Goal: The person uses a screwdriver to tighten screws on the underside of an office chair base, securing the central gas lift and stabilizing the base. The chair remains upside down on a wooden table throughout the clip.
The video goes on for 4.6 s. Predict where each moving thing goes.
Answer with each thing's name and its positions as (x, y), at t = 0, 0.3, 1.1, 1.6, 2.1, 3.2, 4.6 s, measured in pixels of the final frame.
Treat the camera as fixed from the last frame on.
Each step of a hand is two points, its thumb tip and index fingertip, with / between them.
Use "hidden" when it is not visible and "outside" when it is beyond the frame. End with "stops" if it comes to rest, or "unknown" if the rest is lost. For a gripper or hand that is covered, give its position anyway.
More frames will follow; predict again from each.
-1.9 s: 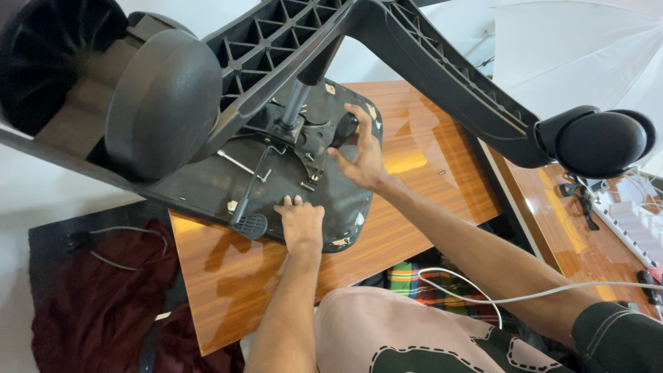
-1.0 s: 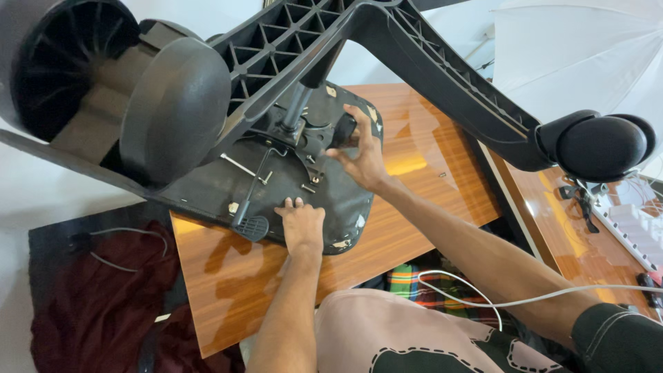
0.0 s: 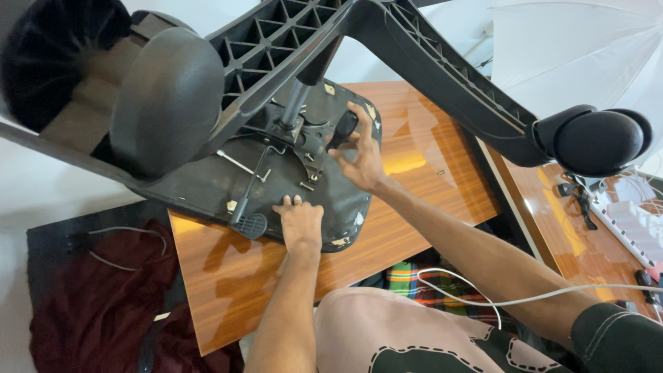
left hand: (307, 218)/(309, 216) (306, 217)/(307, 215) (306, 219)/(307, 218) (340, 190)/(326, 178) (353, 159)/(339, 130) (315, 231)/(303, 188) (306, 222)/(309, 196)
right hand: (330, 152)/(351, 105) (324, 150)/(345, 107) (351, 166)/(344, 124) (342, 171)/(333, 147) (337, 188)/(337, 161) (340, 137)/(343, 121) (341, 138)/(346, 118)

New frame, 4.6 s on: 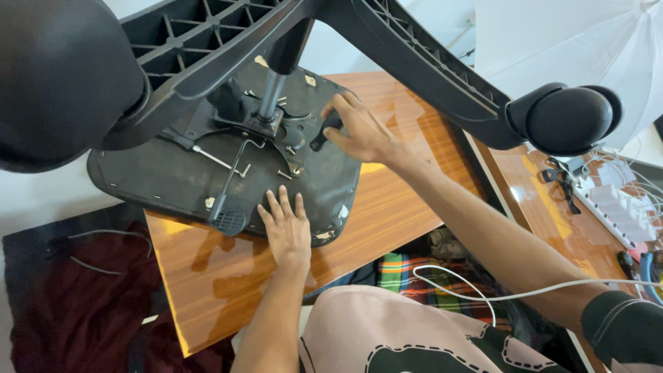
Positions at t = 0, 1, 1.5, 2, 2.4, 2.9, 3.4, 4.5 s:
right hand: (322, 130)/(326, 110) (319, 135)/(330, 119) (308, 141)/(330, 131) (316, 143)/(313, 128) (327, 149)/(323, 134) (319, 140)/(322, 121) (322, 146)/(325, 134) (319, 139)/(319, 135)

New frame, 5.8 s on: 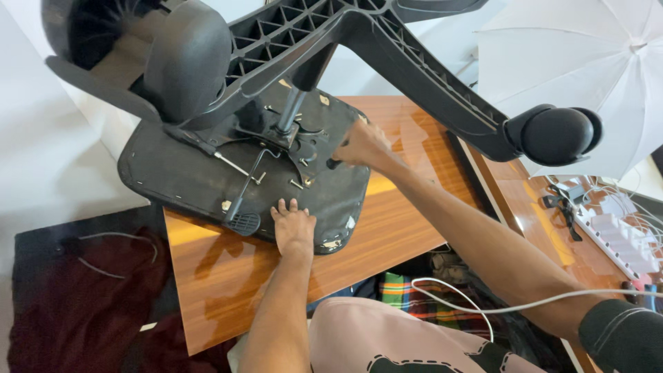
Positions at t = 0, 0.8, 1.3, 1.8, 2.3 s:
black-handled screwdriver: (335, 162) (374, 185) (387, 140) (374, 112) (373, 103)
black office chair: (282, 135) (282, 135) (288, 131) (289, 121) (290, 113)
left hand: (305, 218)/(303, 211) (306, 244)/(301, 235) (311, 248)/(310, 245) (313, 245)/(304, 229) (344, 227)/(294, 223)
right hand: (335, 155)/(344, 153) (368, 195)/(384, 203) (377, 140)/(381, 151) (366, 123)/(370, 120) (369, 111)/(376, 117)

